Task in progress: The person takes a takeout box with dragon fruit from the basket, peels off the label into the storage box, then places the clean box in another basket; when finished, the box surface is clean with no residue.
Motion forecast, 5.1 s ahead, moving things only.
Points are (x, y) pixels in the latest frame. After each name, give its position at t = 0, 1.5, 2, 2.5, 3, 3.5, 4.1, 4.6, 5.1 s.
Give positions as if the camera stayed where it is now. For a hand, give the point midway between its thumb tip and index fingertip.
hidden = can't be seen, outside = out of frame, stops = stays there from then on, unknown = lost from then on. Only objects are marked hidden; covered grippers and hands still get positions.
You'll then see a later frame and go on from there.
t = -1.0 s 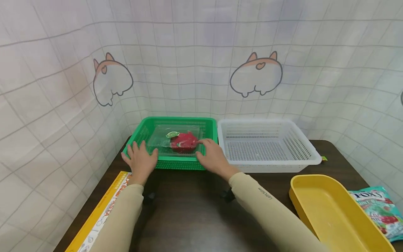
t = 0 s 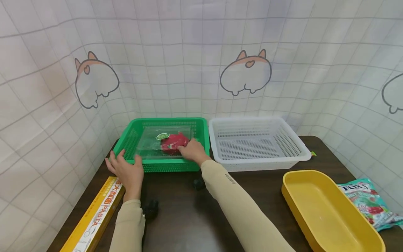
clear plastic takeout box with dragon fruit: (165, 142) (165, 141) (162, 142) (163, 141) (167, 139) (183, 135) (198, 165) (209, 195) (211, 204)
round green and white sticker label: (162, 137) (159, 137) (157, 138) (158, 138) (164, 130) (181, 125) (197, 152) (206, 184) (205, 196)
left hand: (133, 151) (134, 153) (134, 153) (134, 153) (133, 151) (133, 152) (133, 150) (158, 153) (178, 174)
right hand: (185, 143) (186, 132) (184, 136) (186, 137) (191, 133) (208, 134) (230, 158) (240, 185) (241, 197)

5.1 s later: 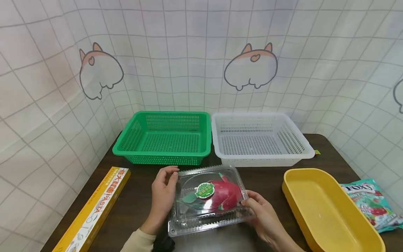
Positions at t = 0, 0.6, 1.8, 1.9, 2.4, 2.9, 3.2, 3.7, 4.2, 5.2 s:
clear plastic takeout box with dragon fruit: (208, 198) (208, 194) (201, 192) (201, 192) (201, 192) (202, 192) (207, 192) stops
round green and white sticker label: (204, 190) (205, 187) (202, 184) (202, 185) (201, 182) (210, 171) (224, 164) (270, 170) (317, 186) (310, 199)
right hand: (240, 193) (239, 190) (203, 183) (201, 185) (204, 184) (213, 170) (230, 164) (274, 169) (315, 184) (313, 199)

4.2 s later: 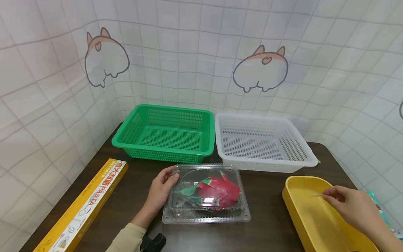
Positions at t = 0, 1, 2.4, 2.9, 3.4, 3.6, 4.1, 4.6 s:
clear plastic takeout box with dragon fruit: (207, 193) (204, 195) (207, 195) (203, 197) (207, 196) (208, 195) (226, 155) (251, 134)
round green and white sticker label: (318, 195) (309, 207) stops
left hand: (178, 168) (178, 168) (179, 177) (178, 173) (182, 175) (183, 172) (195, 140) (221, 118)
right hand: (317, 193) (312, 208) (284, 151) (305, 153) (303, 154) stops

